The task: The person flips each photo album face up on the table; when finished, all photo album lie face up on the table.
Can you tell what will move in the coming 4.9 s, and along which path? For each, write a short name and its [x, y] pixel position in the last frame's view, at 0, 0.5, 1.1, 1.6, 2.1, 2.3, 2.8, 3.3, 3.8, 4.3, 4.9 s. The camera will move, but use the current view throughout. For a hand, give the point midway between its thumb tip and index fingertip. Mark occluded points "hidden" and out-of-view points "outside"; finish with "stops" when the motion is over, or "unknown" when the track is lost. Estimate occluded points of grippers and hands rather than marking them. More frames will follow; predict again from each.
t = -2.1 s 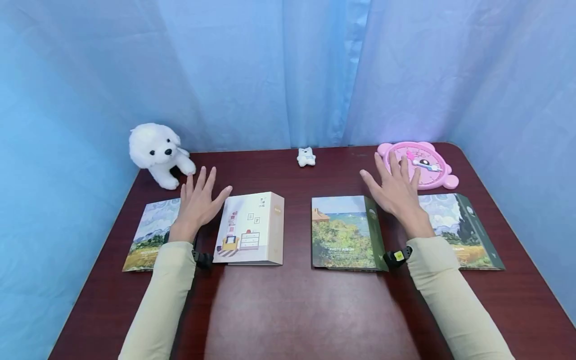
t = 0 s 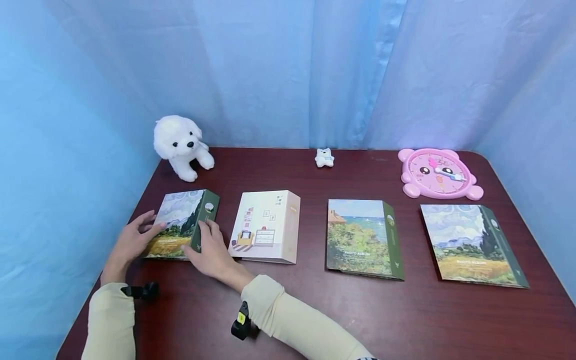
wheat field painting photo album: [181, 224] [183, 224] [184, 222] [192, 214] [197, 207] [191, 208] [186, 207] [182, 206] [178, 211] [178, 217] [177, 221]
left hand: [166, 216] [173, 219] [177, 219] [191, 212] [193, 201] [189, 197] [182, 198] [173, 199] [165, 205] [161, 213] [162, 216]
right hand: [198, 230] [202, 232] [202, 228] [203, 217] [210, 206] [206, 204] [197, 204] [191, 211] [187, 221] [192, 229] [192, 232]

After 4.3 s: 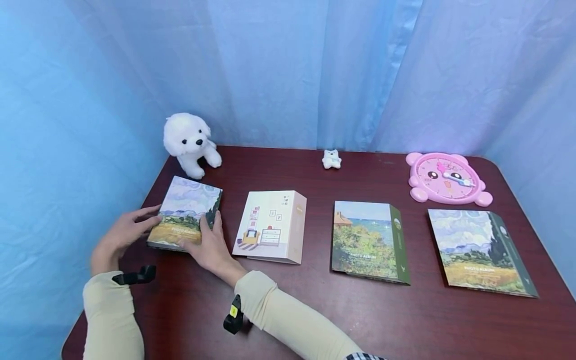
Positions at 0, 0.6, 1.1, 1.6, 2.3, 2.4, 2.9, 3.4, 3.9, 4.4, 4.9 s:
cream illustrated photo album: [271, 227] [271, 227] [271, 227] [271, 227] [271, 227] [271, 227] [270, 227] [271, 225] [277, 223] [284, 220] [288, 217]
left hand: [169, 209] [169, 212] [164, 212] [155, 195] [205, 191] [213, 193] [248, 210] [258, 214] [265, 214] [275, 212] [284, 205]
right hand: [199, 226] [199, 229] [199, 230] [211, 210] [272, 191] [281, 193] [299, 209] [299, 213] [301, 209] [301, 202] [307, 197]

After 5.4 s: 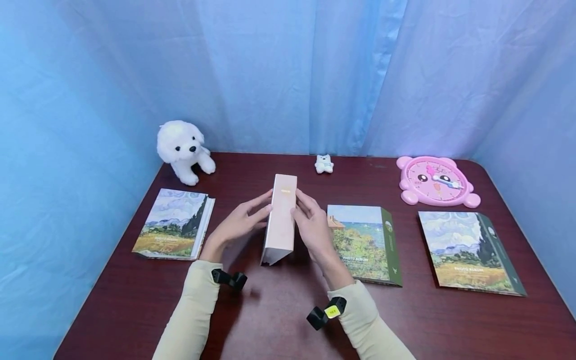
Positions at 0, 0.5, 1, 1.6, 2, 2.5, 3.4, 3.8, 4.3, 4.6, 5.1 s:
cream illustrated photo album: [280, 218] [264, 217] [250, 218] [242, 221] [244, 225] [248, 228] [244, 229] stops
left hand: [279, 198] [264, 194] [248, 194] [234, 200] [233, 207] [235, 210] [226, 211] [231, 197] [271, 198] [298, 205] [329, 226]
right hand: [297, 196] [281, 195] [266, 204] [262, 217] [265, 220] [267, 223] [267, 224] [285, 211] [330, 202] [359, 207] [384, 227]

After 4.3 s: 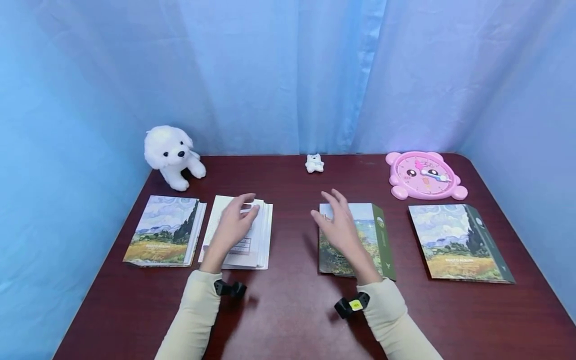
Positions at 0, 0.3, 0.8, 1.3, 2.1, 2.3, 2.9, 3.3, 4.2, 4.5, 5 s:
coastal painting photo album: [355, 240] [355, 240] [355, 240] [356, 239] [358, 234] [361, 233] [366, 230] [358, 228] [329, 232] [325, 233] [330, 236]
left hand: [262, 200] [290, 205] [322, 225] [333, 230] [342, 230] [347, 227] [353, 220] [348, 206] [323, 207] [317, 210] [314, 214]
right hand: [321, 201] [350, 205] [376, 223] [377, 224] [381, 215] [384, 213] [379, 209] [365, 206] [341, 222] stops

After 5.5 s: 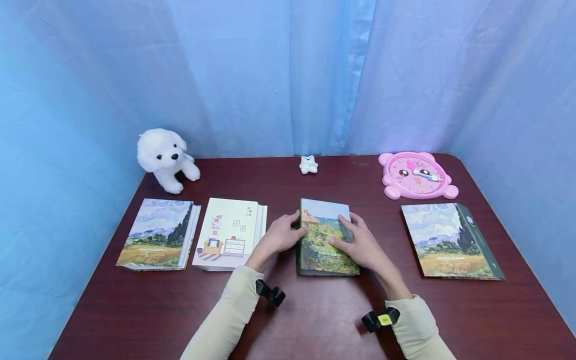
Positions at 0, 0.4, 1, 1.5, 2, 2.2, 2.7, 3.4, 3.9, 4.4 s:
left hand: [308, 217] [301, 218] [297, 215] [318, 211] [359, 218] [376, 224] [404, 237] [422, 240] [422, 242] [428, 245]
right hand: [339, 227] [336, 228] [337, 227] [364, 223] [414, 221] [435, 222] [469, 231] [476, 238] [481, 240] [488, 237]

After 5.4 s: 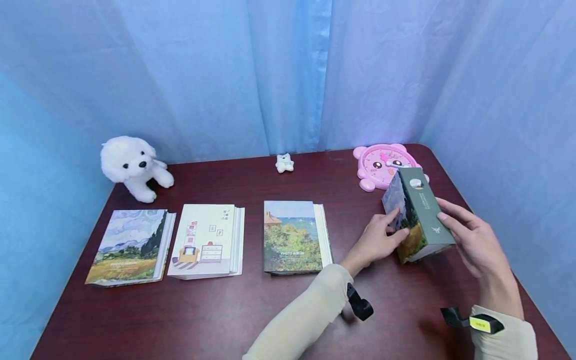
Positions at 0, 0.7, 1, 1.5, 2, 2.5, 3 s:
wheat field painting photo album: [417, 216] [391, 215] [378, 218] [380, 222] [388, 227] stops
left hand: [407, 217] [389, 202] [379, 203] [372, 211] [375, 216] [375, 219] [366, 221]
right hand: [439, 208] [406, 212] [392, 217] [395, 218] [401, 220] unknown

